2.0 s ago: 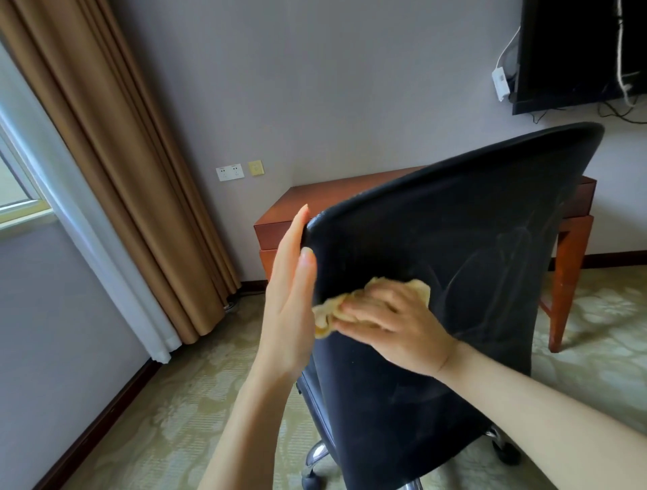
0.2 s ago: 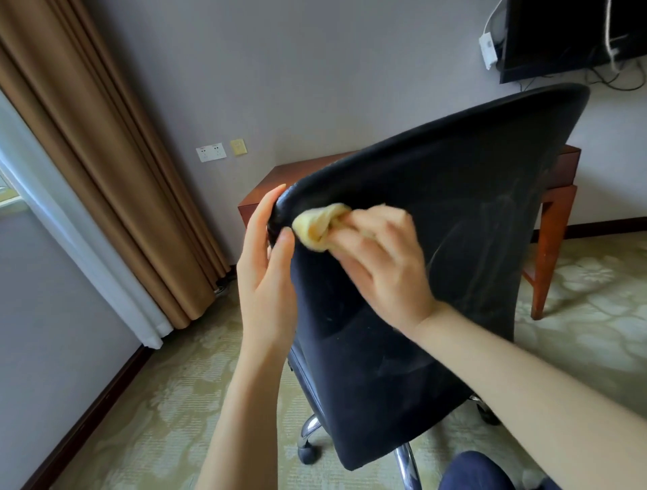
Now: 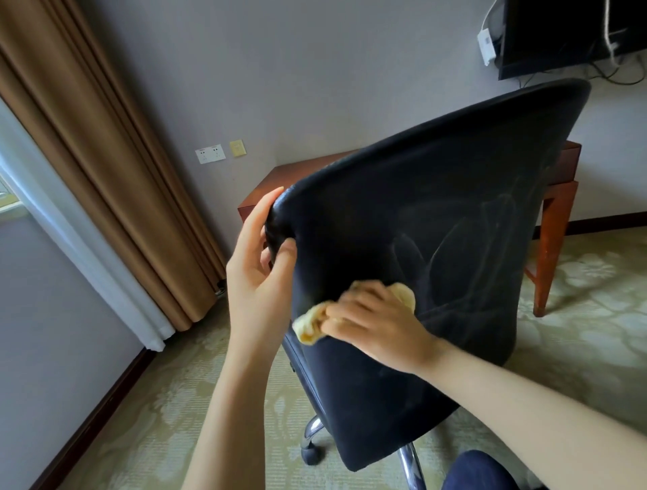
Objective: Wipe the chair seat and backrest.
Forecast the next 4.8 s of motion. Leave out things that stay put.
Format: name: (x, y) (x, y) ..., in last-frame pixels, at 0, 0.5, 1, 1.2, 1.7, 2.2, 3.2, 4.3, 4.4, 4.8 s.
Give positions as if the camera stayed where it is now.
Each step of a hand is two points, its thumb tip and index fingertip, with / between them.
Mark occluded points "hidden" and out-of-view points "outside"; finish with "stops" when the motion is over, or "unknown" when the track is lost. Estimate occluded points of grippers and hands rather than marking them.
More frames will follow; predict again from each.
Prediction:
yellow cleaning cloth: (352, 308) (406, 228) (361, 233) (375, 300) (380, 247) (360, 271) (344, 207) (381, 193) (375, 218) (427, 308)
black office chair: (409, 271) (404, 283) (397, 279) (399, 277) (394, 280) (394, 276) (382, 280) stops
left hand: (289, 246)/(282, 195) (278, 245)/(278, 194) (233, 258)/(210, 202) (279, 301)/(265, 233) (306, 308)/(285, 249) (298, 307)/(275, 245) (275, 287)/(250, 227) (313, 269)/(270, 233) (312, 266)/(266, 234) (354, 275)/(311, 225)
right hand: (341, 315)/(329, 321) (405, 229)/(394, 228) (362, 235)/(347, 237) (370, 302)/(356, 309) (385, 242)/(371, 240) (348, 265)/(334, 269) (333, 212)/(319, 210) (377, 191)/(360, 187) (363, 222)/(348, 220) (411, 310)/(411, 322)

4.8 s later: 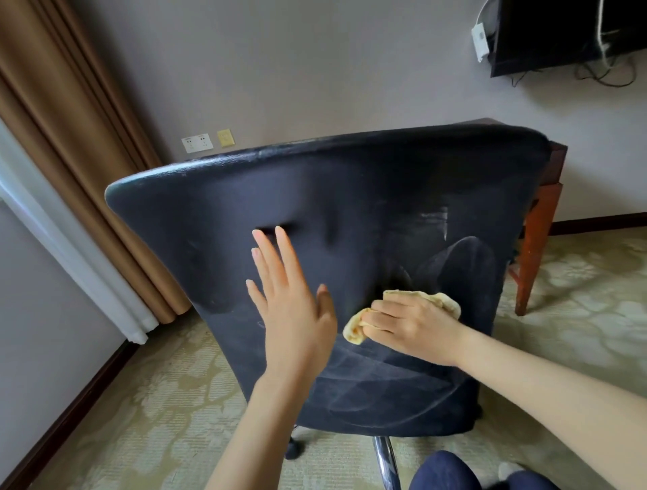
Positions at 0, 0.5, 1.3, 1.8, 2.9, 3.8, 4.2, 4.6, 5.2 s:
yellow cleaning cloth: (399, 311) (424, 188) (425, 303) (395, 160) (431, 173) (477, 346) (471, 393) (452, 408) (472, 419)
black office chair: (349, 283) (345, 282) (335, 294) (333, 288) (325, 292) (335, 279) stops
left hand: (322, 278)/(275, 226) (342, 258)/(293, 224) (348, 265)/(294, 228) (369, 259)/(309, 227) (361, 277)/(313, 215) (428, 346)/(410, 308) (481, 410)/(473, 372) (433, 385)/(449, 380) (475, 420)/(472, 390)
right hand: (383, 313)/(383, 325) (421, 189)/(404, 182) (425, 299)/(415, 297) (396, 168)/(383, 161) (433, 176)/(418, 169) (467, 355)/(465, 331) (491, 391)/(473, 359) (494, 426)/(501, 382) (492, 399)/(481, 395)

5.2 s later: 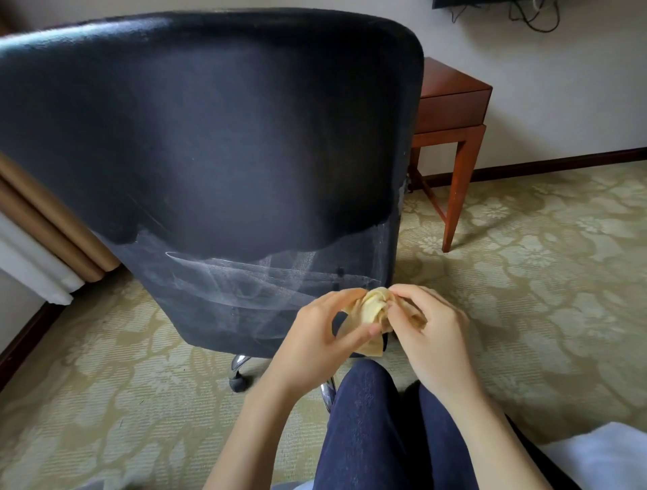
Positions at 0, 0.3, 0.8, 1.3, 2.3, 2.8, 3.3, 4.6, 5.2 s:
yellow cleaning cloth: (372, 317) (364, 308) (393, 259) (383, 221) (411, 224) (404, 244) (365, 225) (142, 223) (321, 254)
black office chair: (248, 197) (248, 197) (248, 197) (256, 192) (276, 195) (271, 197) (268, 191) (247, 189) (260, 191)
left hand: (374, 317)/(375, 294) (349, 279)/(364, 281) (358, 250)/(372, 235) (328, 230)/(292, 161) (314, 237)/(311, 171) (311, 248)/(306, 186) (189, 283)/(117, 258) (168, 308)/(131, 268) (241, 290)/(198, 257)
right hand: (390, 299)/(381, 296) (367, 310)/(374, 261) (387, 257)/(401, 237) (370, 221)/(365, 211) (418, 228)/(413, 212) (402, 246)/(411, 234) (357, 225)/(375, 216) (139, 253)/(144, 262) (334, 273)/(337, 276)

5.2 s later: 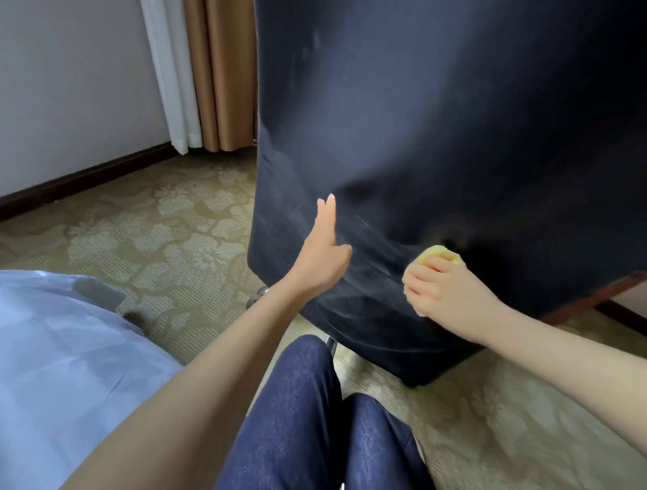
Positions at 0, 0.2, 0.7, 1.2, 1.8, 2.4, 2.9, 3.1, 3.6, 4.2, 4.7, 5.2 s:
yellow cleaning cloth: (433, 269) (492, 269) (354, 191) (444, 292) (438, 207) (477, 307) (468, 192) (418, 225) (494, 331) (533, 231) (540, 340) (539, 269)
black office chair: (425, 172) (438, 171) (438, 163) (435, 172) (453, 184) (452, 183) (454, 190) (446, 191) (443, 187) (474, 191) (450, 184) (471, 189)
left hand: (345, 247)/(330, 191) (358, 240)/(344, 184) (326, 151)/(314, 121) (382, 224)/(370, 194) (374, 216)/(376, 196) (372, 230)/(373, 196) (381, 224)/(376, 193) (373, 228)/(377, 196) (386, 234)/(374, 201) (435, 273)/(474, 210) (428, 268)/(473, 210) (403, 256)/(481, 210)
right hand: (431, 295)/(432, 299) (485, 265)/(473, 272) (347, 201)/(344, 210) (432, 303)/(431, 304) (425, 207)/(412, 207) (466, 311)/(456, 310) (459, 186)/(446, 186) (409, 217)/(399, 222) (480, 332)/(477, 338) (521, 235)/(511, 228) (518, 347)/(510, 350) (522, 260)/(507, 258)

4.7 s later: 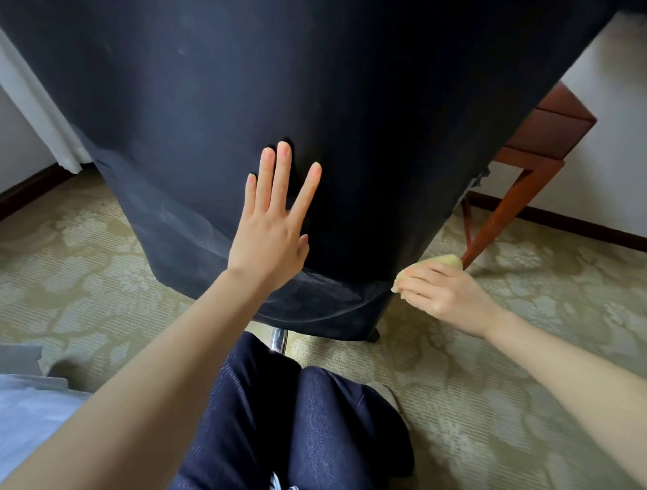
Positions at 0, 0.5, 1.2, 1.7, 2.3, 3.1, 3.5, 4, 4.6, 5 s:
yellow cleaning cloth: (427, 270) (381, 204) (392, 279) (296, 157) (212, 212) (207, 198) (144, 142) (185, 225) (233, 222) (154, 188)
black office chair: (293, 136) (295, 138) (292, 137) (266, 118) (276, 125) (260, 120) (236, 117) (240, 110) (243, 117) (224, 112)
left hand: (300, 232)/(308, 159) (266, 226)/(312, 158) (269, 228)/(316, 162) (212, 244)/(223, 169) (113, 233)/(70, 159) (99, 113)/(78, 97) (122, 129)/(71, 128) (137, 141)/(93, 133) (74, 174)/(131, 121) (34, 165)/(102, 107)
right hand: (409, 283)/(405, 286) (362, 200)/(351, 201) (378, 296)/(373, 295) (270, 144)/(252, 145) (199, 234)/(199, 240) (176, 198)/(169, 202) (109, 151)/(103, 159) (165, 246)/(164, 255) (221, 214)/(220, 222) (119, 203)/(119, 214)

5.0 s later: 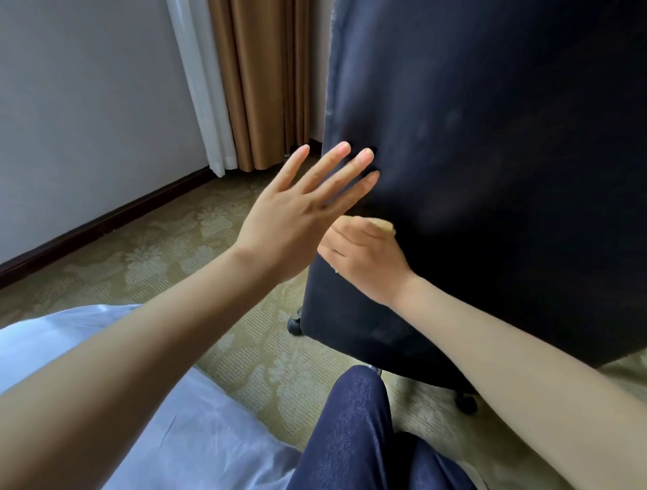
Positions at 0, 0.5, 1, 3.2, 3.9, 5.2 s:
yellow cleaning cloth: (362, 230) (416, 304) hidden (525, 342) (428, 318) (407, 333)
black office chair: (475, 182) (459, 193) (433, 201) (461, 225) (459, 231) (449, 238)
left hand: (306, 206)/(371, 165) (349, 219)/(339, 144) (374, 199)/(336, 141) (335, 278)/(326, 225) (363, 307)/(410, 252) (366, 301)/(417, 256)
right hand: (331, 239)/(326, 247) (424, 340)/(421, 342) (357, 247)/(348, 254) (507, 349)/(513, 358) (420, 323)/(424, 332) (408, 352)/(404, 357)

